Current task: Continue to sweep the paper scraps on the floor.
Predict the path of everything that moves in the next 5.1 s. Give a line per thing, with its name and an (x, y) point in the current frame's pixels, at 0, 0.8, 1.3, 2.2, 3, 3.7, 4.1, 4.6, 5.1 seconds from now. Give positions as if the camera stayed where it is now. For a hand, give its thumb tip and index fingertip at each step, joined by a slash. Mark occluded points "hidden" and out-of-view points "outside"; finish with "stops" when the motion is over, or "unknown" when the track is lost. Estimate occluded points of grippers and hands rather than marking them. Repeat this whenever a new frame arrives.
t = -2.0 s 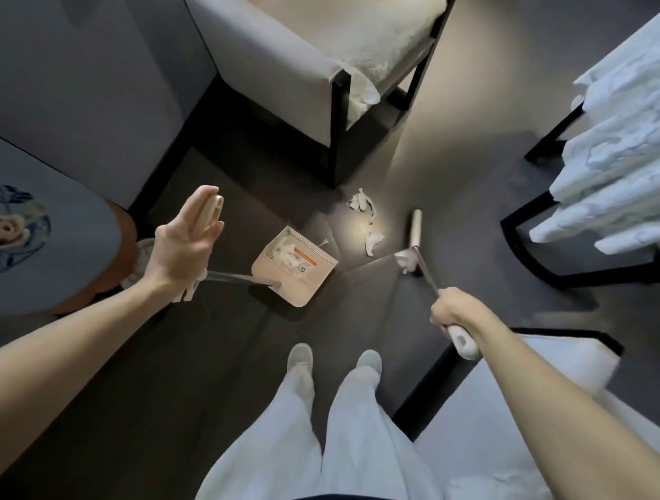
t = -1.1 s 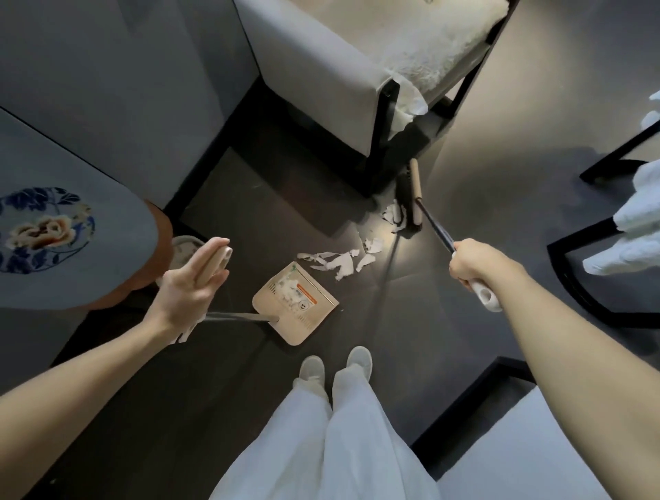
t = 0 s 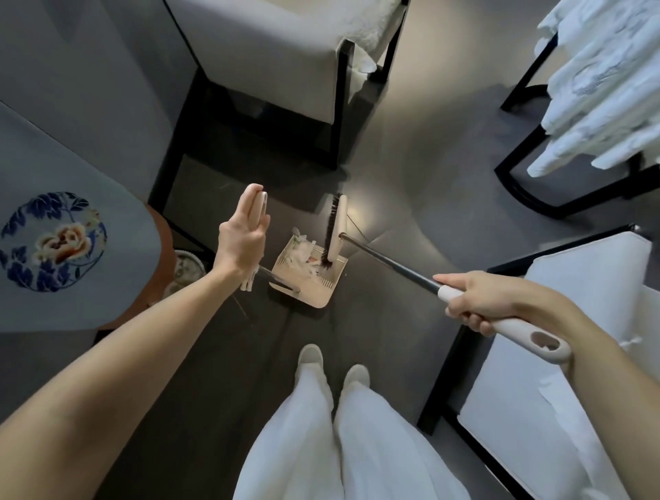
broom with metal pole and white grip: (404, 271) (379, 351) (353, 285) (316, 385) (364, 295) (329, 419) outside outside outside
beige long-handled dustpan: (303, 274) (310, 357) (284, 373) (220, 380) (292, 298) (272, 343) (281, 499) outside outside
pile of white paper scraps: (303, 256) (309, 339) (284, 355) (215, 372) (297, 287) (274, 347) outside outside outside
left hand: (265, 214)/(265, 188) (263, 300)/(261, 272) (221, 337)/(210, 306) (194, 326)/(189, 296) (267, 237)/(271, 209) (277, 280)/(299, 257) (322, 433)/(360, 427) outside outside
right hand: (451, 310)/(429, 274) (419, 394)/(394, 351) (393, 320)/(379, 309) (355, 461)/(355, 413) (380, 340)/(391, 324) outside/(348, 467) outside outside outside

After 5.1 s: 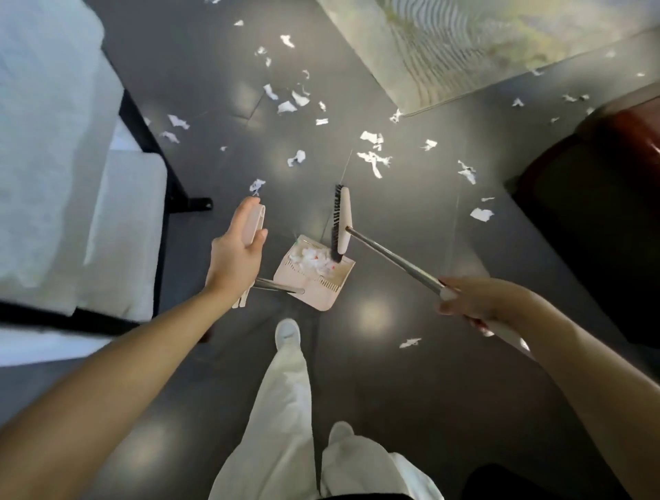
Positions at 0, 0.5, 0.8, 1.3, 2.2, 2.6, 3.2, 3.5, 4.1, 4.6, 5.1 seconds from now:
broom with metal pole and white grip: (405, 266) (352, 127) (340, 69) (293, 76) (244, 5) (236, 2) outside outside outside outside outside
beige long-handled dustpan: (309, 275) (271, 137) (256, 103) (240, 65) (214, 19) (209, 3) outside outside outside outside outside
pile of white paper scraps: (313, 259) (274, 123) (257, 91) (239, 55) (211, 13) outside outside outside outside outside outside
left hand: (260, 228)/(259, 198) (228, 105)/(228, 82) (206, 76)/(200, 56) (192, 34)/(185, 24) outside outside outside outside outside outside outside
right hand: (439, 305)/(440, 293) (374, 150)/(375, 151) (366, 88)/(366, 87) (322, 82)/(312, 84) (279, 2)/(267, 9) outside outside outside outside outside outside

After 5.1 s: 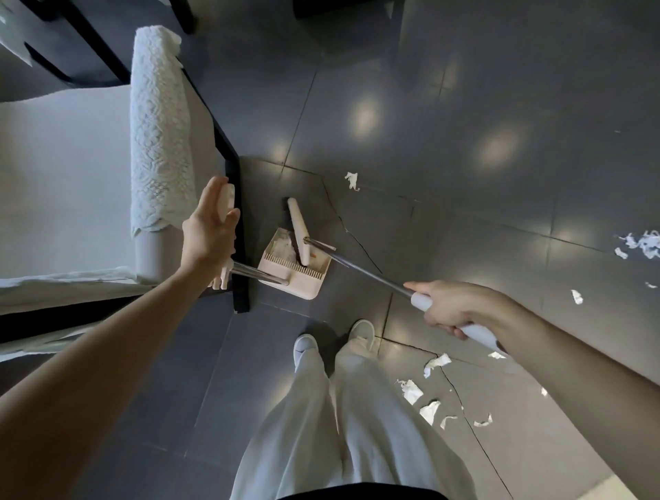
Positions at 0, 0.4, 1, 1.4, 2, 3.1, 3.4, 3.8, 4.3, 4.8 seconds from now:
broom with metal pole and white grip: (376, 277) (400, 224) (356, 212) (348, 258) (399, 282) (549, 187) (619, 158) outside outside outside
beige long-handled dustpan: (292, 266) (280, 268) (277, 242) (273, 254) (293, 314) (464, 179) (543, 133) outside outside outside
pile of white paper scraps: (290, 250) (282, 248) (279, 222) (268, 235) (291, 296) (470, 159) (552, 115) outside outside outside
clump of crumpled white paper scraps: (646, 244) (646, 244) (646, 244) (646, 244) (646, 244) (646, 244) (646, 244) (646, 244) (646, 244) outside
left hand: (229, 211)/(229, 180) (221, 219)/(218, 189) (217, 202)/(211, 174) (219, 209)/(215, 179) (218, 283)/(205, 252) (423, 115)/(440, 88) (527, 59)/(548, 33) outside outside outside
right hand: (433, 313)/(402, 278) (455, 268)/(433, 229) (406, 244)/(376, 211) (410, 293)/(377, 260) (469, 324)/(429, 279) (598, 241)/(574, 202) (659, 212)/(636, 176) outside outside outside

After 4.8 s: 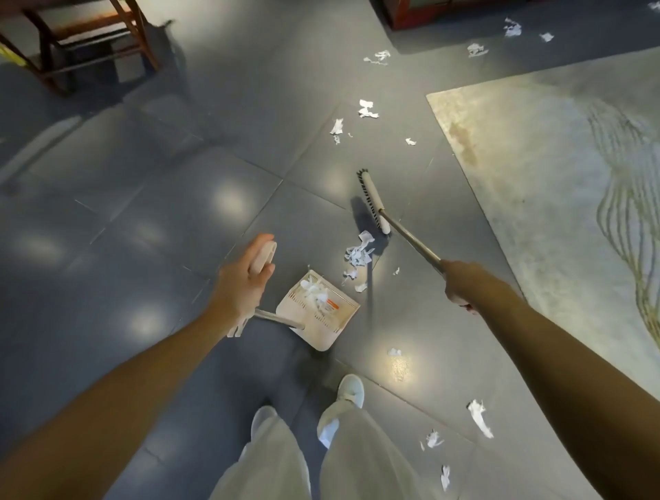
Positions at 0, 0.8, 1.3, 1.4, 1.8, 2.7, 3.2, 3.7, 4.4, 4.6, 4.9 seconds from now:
broom with metal pole and white grip: (418, 244) (373, 304) (410, 296) (420, 294) (397, 274) (356, 378) outside (400, 457) (528, 492) (508, 456) (496, 460)
beige long-handled dustpan: (312, 311) (296, 279) (295, 266) (303, 264) (325, 242) (317, 263) (373, 326) (429, 367) (488, 361) (505, 364) (523, 382)
pile of white paper scraps: (318, 295) (302, 262) (307, 251) (315, 250) (335, 230) (328, 261) (386, 328) (444, 374) (503, 371) (521, 375) (542, 395)
left hand: (268, 261)/(273, 236) (275, 213)/(282, 190) (283, 203)/(297, 181) (293, 200)/(306, 178) (323, 179)/(336, 160) (350, 218)/(376, 212) (434, 289)/(462, 291) (505, 347)/(539, 353) (584, 353)/(619, 366) (604, 357)/(643, 371) (622, 378)/outside
right hand: (453, 290)/(448, 265) (435, 368)/(404, 330) (431, 368)/(429, 337) (434, 348)/(436, 319) (409, 321)/(412, 293) (308, 450)/(357, 416) outside (346, 499)/(384, 468) outside (460, 494)/(484, 473) outside/(479, 490)

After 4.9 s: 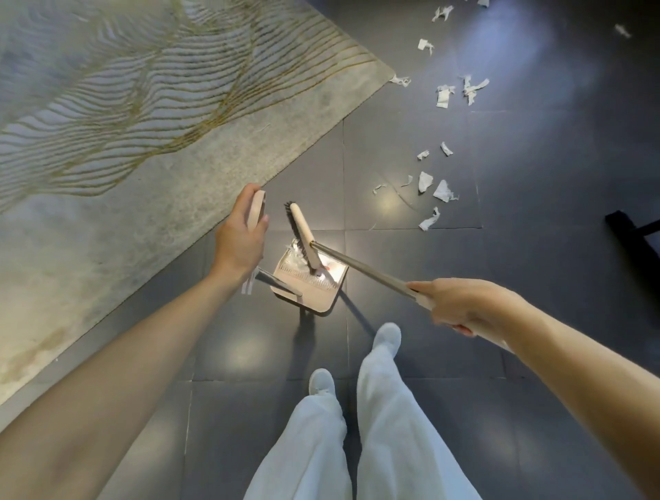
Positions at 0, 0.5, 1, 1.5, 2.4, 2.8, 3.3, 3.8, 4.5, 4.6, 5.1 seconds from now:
broom with metal pole and white grip: (376, 275) (498, 186) (559, 158) (483, 153) (503, 157) (494, 144) (589, 50) outside outside outside outside
beige long-handled dustpan: (306, 278) (399, 193) (433, 160) (431, 122) (432, 123) (434, 103) (496, 4) outside outside outside outside
pile of white paper scraps: (309, 262) (408, 170) (446, 137) (442, 98) (446, 98) (443, 78) outside outside outside outside outside
flat white paper scraps: (435, 190) (435, 190) (435, 190) (453, 114) (454, 111) hidden hidden hidden hidden hidden hidden
left hand: (264, 214)/(265, 188) (350, 132)/(358, 102) (410, 100)/(417, 73) (414, 59)/(425, 33) (422, 60)/(433, 32) (422, 48)/(433, 20) outside outside outside outside outside
right hand: (445, 310)/(403, 279) (562, 235)/(519, 199) (613, 201)/(579, 187) (541, 188)/(499, 174) (542, 193)/(517, 177) (545, 175)/(509, 160) (625, 86)/(601, 64) outside outside outside outside

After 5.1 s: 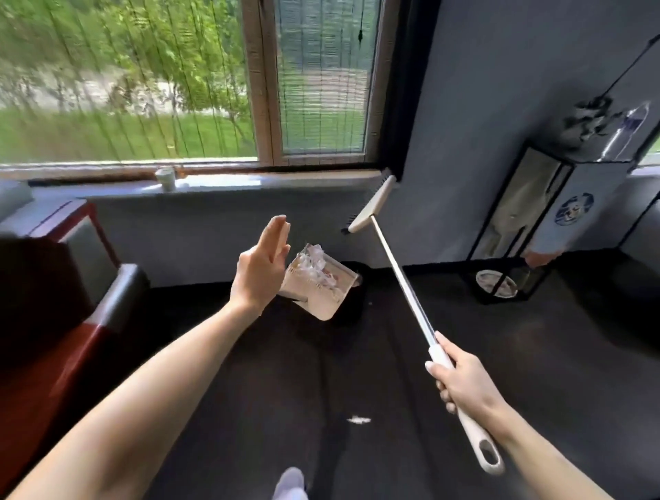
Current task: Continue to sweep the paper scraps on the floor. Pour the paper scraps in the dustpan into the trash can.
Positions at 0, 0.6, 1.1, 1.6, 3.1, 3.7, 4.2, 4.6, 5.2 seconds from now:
broom with metal pole and white grip: (412, 299) (404, 251) (420, 266) (422, 269) (420, 300) (414, 300) (383, 401) outside (444, 436)
beige long-handled dustpan: (317, 283) (314, 198) (336, 208) (354, 211) (367, 226) (329, 236) outside outside outside
pile of white paper scraps: (315, 268) (345, 253) (340, 242) (352, 253) (361, 266) (357, 275) stops
left hand: (284, 247)/(277, 216) (330, 213)/(342, 196) (372, 231)/(366, 209) (380, 266)/(390, 239) (357, 306)/(376, 284) (351, 273)/(355, 235) (229, 360)/(207, 332) outside (349, 428)/(334, 398)
right hand: (430, 368)/(434, 330) (397, 293)/(413, 272) (413, 302)/(428, 285) (414, 302)/(428, 287) (414, 329)/(426, 314) (413, 334)/(423, 316) (394, 448)/(398, 409) outside (483, 474)/(463, 439)

